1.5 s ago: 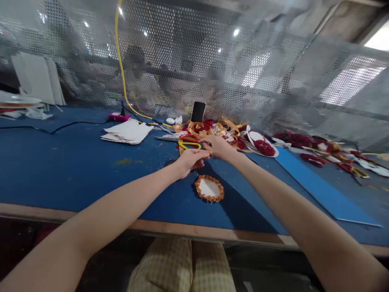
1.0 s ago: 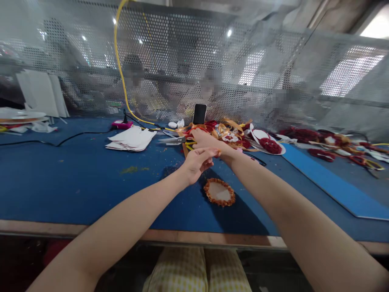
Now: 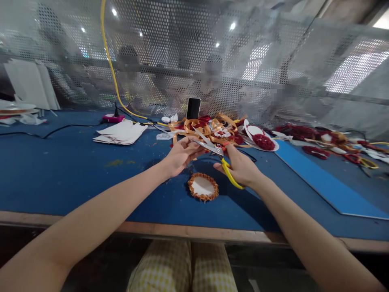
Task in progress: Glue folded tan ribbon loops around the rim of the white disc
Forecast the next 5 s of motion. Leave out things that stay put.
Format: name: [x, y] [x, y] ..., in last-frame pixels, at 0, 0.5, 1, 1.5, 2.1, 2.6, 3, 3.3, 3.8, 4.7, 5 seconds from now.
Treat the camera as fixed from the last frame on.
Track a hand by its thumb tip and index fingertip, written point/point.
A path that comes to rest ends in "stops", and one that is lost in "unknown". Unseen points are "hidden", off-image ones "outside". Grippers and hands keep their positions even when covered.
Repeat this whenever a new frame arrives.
scissors with red and yellow handles: [222, 157] [222, 158] [224, 145] [205, 145] [185, 144] stops
white disc with tan ribbon rim: [203, 187] [203, 187] [203, 187] [203, 187] [203, 187] [203, 190] [205, 190] [204, 185] [215, 164] [208, 193] [208, 193]
small folded tan ribbon loop: [202, 148] [204, 148] [201, 143] [203, 147] [202, 154] [202, 159] [201, 163] [197, 154] [189, 136] [205, 162] [205, 164]
left hand: [203, 144]/[197, 142] [204, 144]/[199, 145] [200, 136]/[200, 139] [203, 144]/[200, 148] [196, 168]/[198, 165] [192, 157]/[191, 155] [195, 162]/[194, 160] [196, 159]/[194, 156] [188, 135]/[189, 137] [208, 162]/[206, 166] [210, 166]/[206, 167]
right hand: [213, 164]/[223, 157] [212, 165]/[222, 157] [217, 149]/[227, 149] unknown

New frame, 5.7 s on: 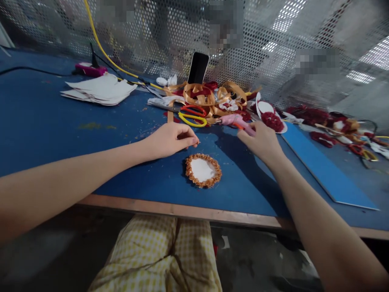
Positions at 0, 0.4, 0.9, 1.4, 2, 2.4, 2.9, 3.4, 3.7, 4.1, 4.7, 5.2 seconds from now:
light pink glue gun: [236, 122] [241, 128] [236, 137] [233, 139] [232, 139] [232, 139] [228, 139] [228, 146] [238, 127] [233, 130] [226, 128] [226, 128]
small folded tan ribbon loop: [197, 144] [195, 137] [199, 143] [200, 153] [199, 154] [199, 154] [200, 155] [200, 149] [201, 144] [203, 144] [203, 144] [207, 143]
left hand: [198, 141]/[196, 146] [196, 137]/[193, 141] [201, 143]/[196, 145] [202, 152]/[196, 154] [204, 152]/[196, 154] [203, 153]/[196, 154] [201, 151]/[197, 154] [202, 151]/[197, 153] [204, 144]/[198, 149] [204, 142]/[201, 149] [204, 144]/[202, 150] [204, 148]/[205, 147]
right hand: [237, 132]/[245, 131] [228, 140]/[238, 125] [232, 139]/[235, 133] [232, 137]/[234, 134] [236, 137]/[235, 135] [237, 137]/[238, 138] [232, 138]/[236, 136] [230, 141]/[234, 138] [235, 136]/[244, 123] [234, 131]/[243, 132] [207, 145]/[203, 144] [209, 144]/[207, 142]

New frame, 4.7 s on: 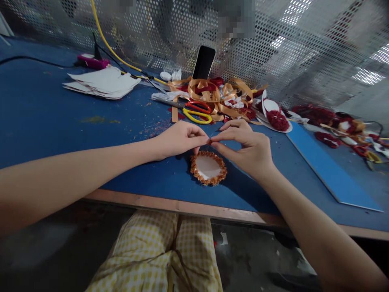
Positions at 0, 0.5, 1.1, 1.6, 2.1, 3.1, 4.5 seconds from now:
small folded tan ribbon loop: [210, 141] [213, 140] [214, 140] [214, 138] [212, 150] [207, 154] hidden
left hand: [210, 142]/[207, 147] [210, 145]/[211, 144] [216, 147]/[210, 144] [216, 145]/[209, 144] [201, 159]/[203, 144] [200, 161]/[202, 146] [203, 167]/[198, 153]
right hand: [214, 142]/[210, 142] [216, 141]/[213, 139] [214, 141]/[215, 138] [217, 137]/[214, 137] [213, 147]/[213, 149] [208, 153]/[210, 155] [221, 145]/[211, 144]

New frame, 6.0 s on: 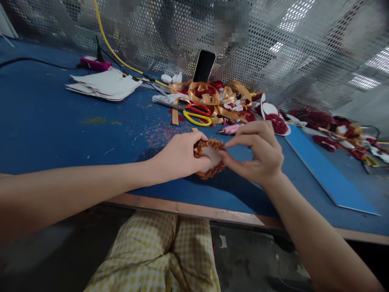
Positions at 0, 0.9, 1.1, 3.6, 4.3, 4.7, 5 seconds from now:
scissors with red and yellow handles: [187, 111] [187, 111] [187, 111] [250, 108] [249, 141] stops
white disc with tan ribbon rim: [209, 158] [208, 160] [208, 161] [208, 139] [209, 138] [209, 140] [209, 142]
left hand: [207, 159]/[207, 149] [207, 161]/[208, 154] [207, 161]/[208, 154] [208, 133]/[205, 135] [210, 138]/[212, 129] stops
right hand: [216, 151]/[224, 146] [215, 151]/[214, 152] [214, 151]/[215, 151] [229, 114]/[240, 113] [231, 152]/[244, 135] stops

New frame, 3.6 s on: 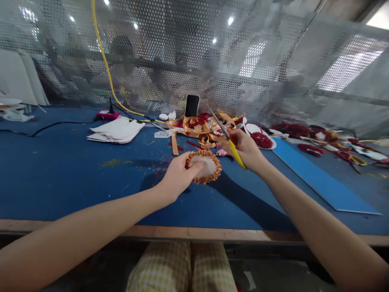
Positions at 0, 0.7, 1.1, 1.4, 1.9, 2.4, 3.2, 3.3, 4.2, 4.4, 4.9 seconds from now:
scissors with red and yellow handles: [229, 140] [234, 164] [234, 163] [233, 163] [233, 164] [236, 160] [232, 164] [232, 164] [235, 159] [239, 155] [238, 155]
white disc with tan ribbon rim: [204, 166] [204, 166] [204, 168] [205, 169] [205, 169] [202, 166] [203, 166] [203, 166] [199, 164] [199, 164] [196, 162]
left hand: [203, 161]/[201, 163] [205, 166]/[205, 158] [206, 167]/[206, 159] [206, 168]/[207, 160] [206, 166]/[207, 161] [201, 162]/[199, 160] [204, 164]/[202, 159] [204, 164]/[202, 159] [203, 161]/[199, 156] stops
right hand: [217, 143]/[226, 140] [225, 174]/[233, 157] [224, 172]/[233, 156] [224, 173]/[233, 158] [223, 174]/[235, 160] [226, 167]/[233, 155] [224, 173]/[229, 158] [224, 174]/[229, 158] [225, 166]/[233, 157] [227, 157]/[235, 155] [227, 160]/[237, 155]

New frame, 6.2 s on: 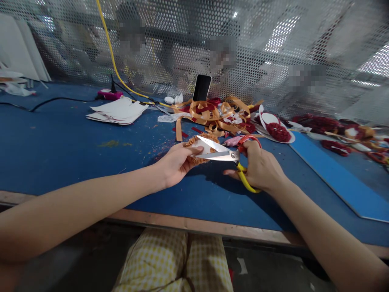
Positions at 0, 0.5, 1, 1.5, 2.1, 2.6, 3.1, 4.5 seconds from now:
scissors with red and yellow handles: [235, 157] [236, 157] [248, 144] [249, 141] [194, 124] [177, 131] stops
white disc with tan ribbon rim: [201, 149] [200, 149] [202, 155] [204, 167] [208, 172] [208, 178] [204, 180] [204, 180]
light pink glue gun: [234, 141] [234, 141] [234, 141] [234, 141] [234, 141] [234, 141] [241, 141] [245, 135]
left hand: [203, 149]/[202, 144] [201, 152]/[201, 144] [202, 151]/[202, 148] [201, 156]/[194, 162] [203, 171]/[209, 158] [205, 175]/[213, 161] [199, 155]/[202, 151] [173, 122]/[175, 124]
right hand: [220, 171]/[236, 148] [222, 168]/[239, 151] [233, 151]/[252, 144] [238, 143]/[254, 141] [203, 130]/[201, 123] [189, 124]/[186, 118] [238, 145]/[252, 152] [239, 141]/[250, 144]

